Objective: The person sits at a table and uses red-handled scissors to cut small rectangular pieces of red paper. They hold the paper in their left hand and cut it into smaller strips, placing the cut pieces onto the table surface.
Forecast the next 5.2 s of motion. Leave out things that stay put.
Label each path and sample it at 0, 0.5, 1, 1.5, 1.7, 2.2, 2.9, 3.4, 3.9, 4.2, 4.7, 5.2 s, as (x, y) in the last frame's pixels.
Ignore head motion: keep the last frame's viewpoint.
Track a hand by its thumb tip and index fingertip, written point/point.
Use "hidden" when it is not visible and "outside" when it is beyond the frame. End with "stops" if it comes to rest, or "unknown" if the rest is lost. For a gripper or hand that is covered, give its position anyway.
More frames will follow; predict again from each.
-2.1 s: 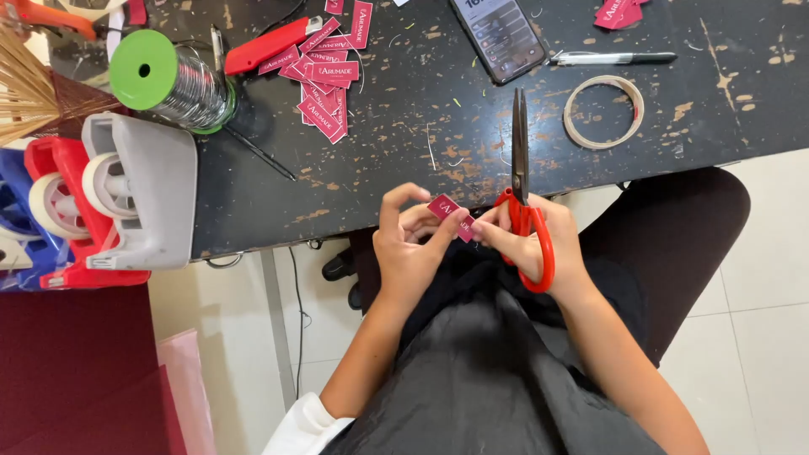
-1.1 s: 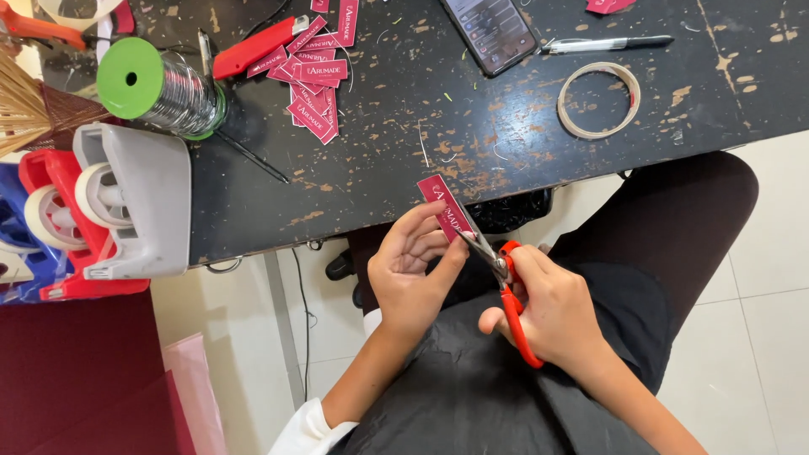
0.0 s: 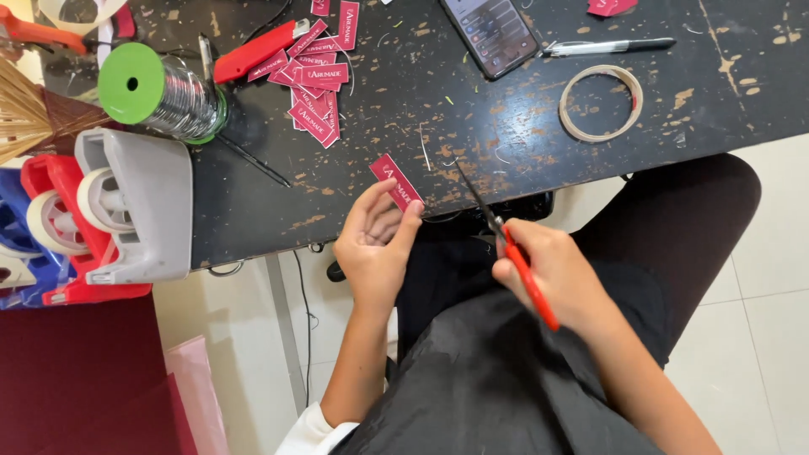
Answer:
red-handled scissors: (503, 235) (493, 271) (496, 276) (496, 276) (495, 276) (499, 288) (501, 289) (498, 283) (497, 283) (495, 281) (497, 280) (500, 289)
red printed paper label: (397, 183) (433, 216) (430, 222) (429, 224) (428, 225) (434, 219) (436, 224) (432, 229) (428, 230) (426, 230) (431, 227) (439, 229)
left hand: (419, 207)/(389, 182) (456, 250)/(425, 214) (460, 256)/(428, 222) (463, 256)/(429, 225) (461, 258)/(427, 227) (462, 252)/(426, 219) (464, 262)/(430, 227) (460, 265)/(426, 234) (458, 266)/(424, 236) (457, 263)/(422, 234) (459, 261)/(427, 228) (442, 232)/(420, 219)
right hand: (481, 263)/(508, 258) (460, 339)/(505, 285) (462, 352)/(507, 290) (465, 336)/(514, 294) (466, 323)/(516, 296) (524, 350)/(495, 307) (510, 335)/(505, 314) (474, 344)/(516, 303) (467, 339)/(522, 305) (466, 322)/(526, 305) (470, 326)/(526, 303) (524, 335)/(516, 319)

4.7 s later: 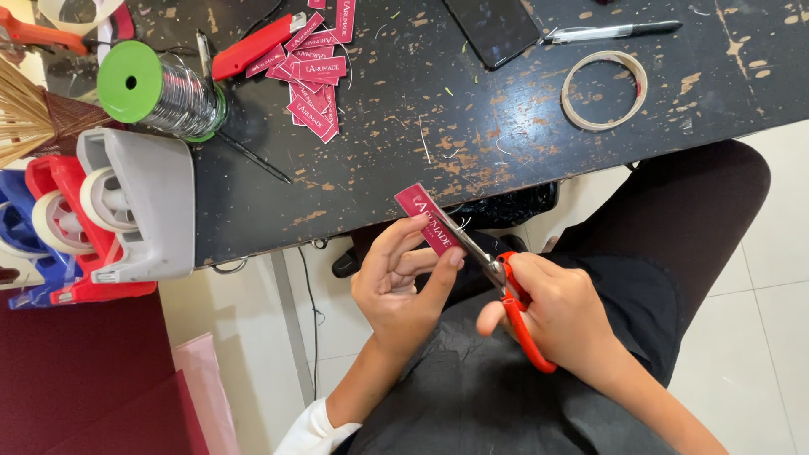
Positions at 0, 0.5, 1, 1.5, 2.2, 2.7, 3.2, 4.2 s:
red-handled scissors: (497, 273) (499, 282) (504, 281) (502, 280) (500, 272) (495, 260) (478, 216) (499, 174)
red printed paper label: (429, 220) (436, 222) (448, 232) (449, 232) (448, 225) (450, 216) (440, 172) (433, 177)
left hand: (457, 254)/(424, 221) (439, 225)/(416, 212) (452, 234)/(436, 221) (452, 234)/(435, 216) (447, 225)/(430, 205) (450, 216)/(435, 191) (439, 170)/(422, 148) (431, 173)/(400, 149)
right hand: (470, 320)/(526, 296) (522, 327)/(516, 312) (510, 323)/(523, 309) (503, 323)/(519, 308) (497, 287)/(524, 301) (496, 297)/(512, 289) (455, 224)/(492, 253) (465, 200)/(475, 208)

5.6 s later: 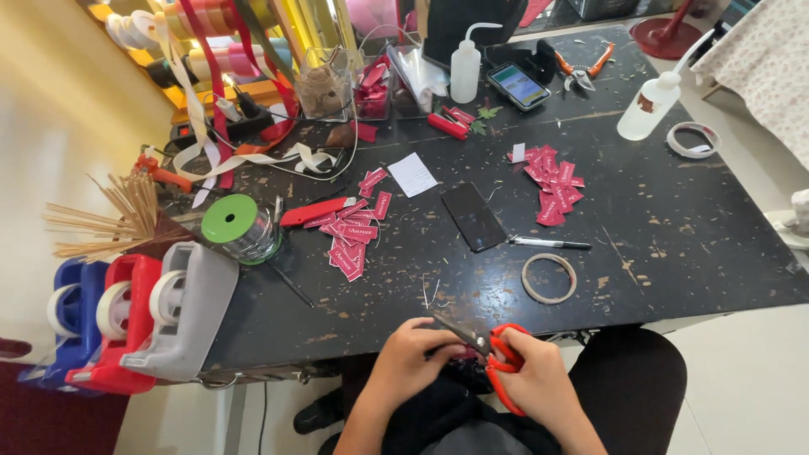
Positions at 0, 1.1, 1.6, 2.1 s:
red-handled scissors: (487, 349) (521, 352) (497, 358) (544, 341)
red printed paper label: (464, 355) (498, 363) (489, 377) (479, 363)
left hand: (460, 348)/(465, 346) (478, 407)/(473, 350) (488, 399)/(493, 394) (487, 386)/(490, 379)
right hand: (496, 366)/(515, 366) (509, 363)/(550, 373) (502, 368)/(532, 377) (520, 345)/(534, 357)

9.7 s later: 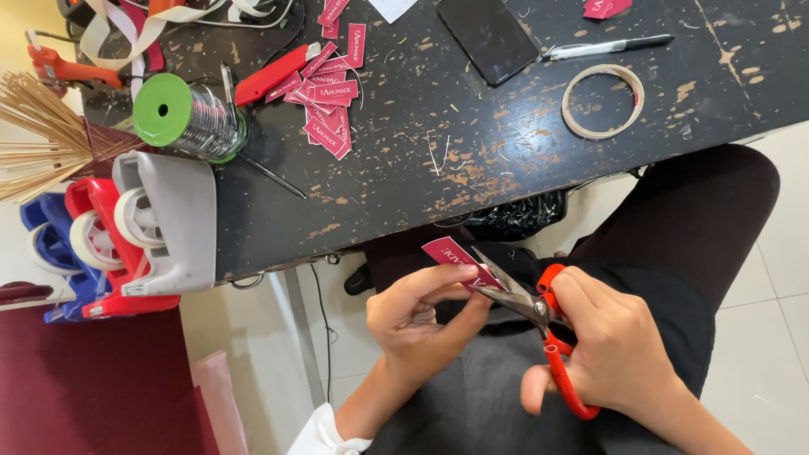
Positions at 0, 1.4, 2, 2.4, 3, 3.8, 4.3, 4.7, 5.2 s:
red-handled scissors: (541, 312) (540, 311) (536, 310) (535, 313) (535, 308) (534, 306) (536, 303) (535, 302) (529, 296)
red printed paper label: (460, 264) (458, 263) (451, 265) (452, 259) (457, 262) (455, 262) (463, 258) (467, 262) (486, 281)
left hand: (482, 289)/(464, 270) (484, 288)/(461, 269) (486, 291)/(458, 271) (479, 288)/(451, 260) (483, 288)/(455, 258) (486, 288)/(454, 258) (491, 288)/(459, 259) (445, 274)/(448, 249) (464, 262)/(460, 251)
right hand: (515, 400)/(565, 317) (515, 379)/(573, 326) (506, 363)/(577, 330) (507, 369)/(555, 318) (512, 377)/(569, 327) (498, 345)/(576, 328) (501, 350)/(574, 330) (499, 345)/(574, 327) (512, 362)/(558, 312)

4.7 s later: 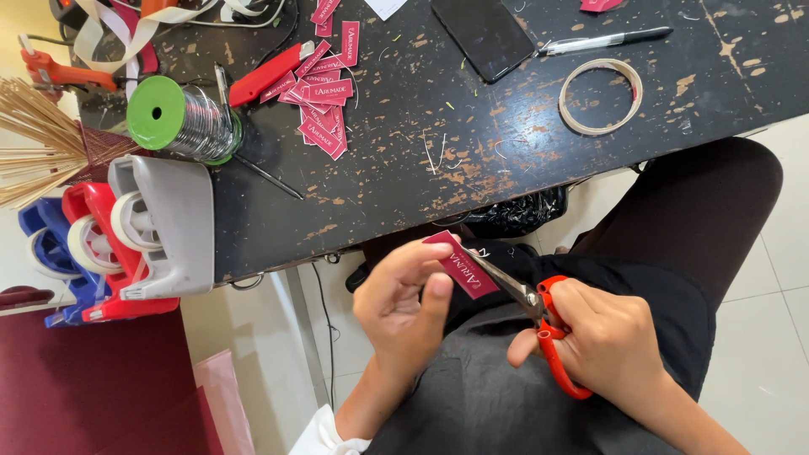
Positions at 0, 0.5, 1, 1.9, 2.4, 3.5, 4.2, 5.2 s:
red-handled scissors: (532, 302) (526, 296) (524, 291) (505, 255) (494, 212) (527, 235) (525, 232) (534, 266)
red printed paper label: (461, 264) (481, 283) (482, 280) (456, 233) (435, 191) hidden hidden hidden
red printed paper label: (322, 138) (322, 138) (322, 138) (322, 138) (322, 138) (322, 138) (324, 136) (366, 201)
left hand: (439, 277)/(442, 252) (458, 264)/(454, 253) (464, 260)/(454, 245) (442, 220)/(433, 202) (424, 185)/(408, 164) outside (325, 125)/(301, 133) (379, 192)/(390, 181)
right hand: (496, 346)/(571, 327) (509, 363)/(555, 312) (498, 348)/(556, 310) (474, 291)/(535, 274) (489, 243)/(528, 253) (541, 239)/(543, 257) (541, 230)/(542, 251) (559, 291)/(545, 286)

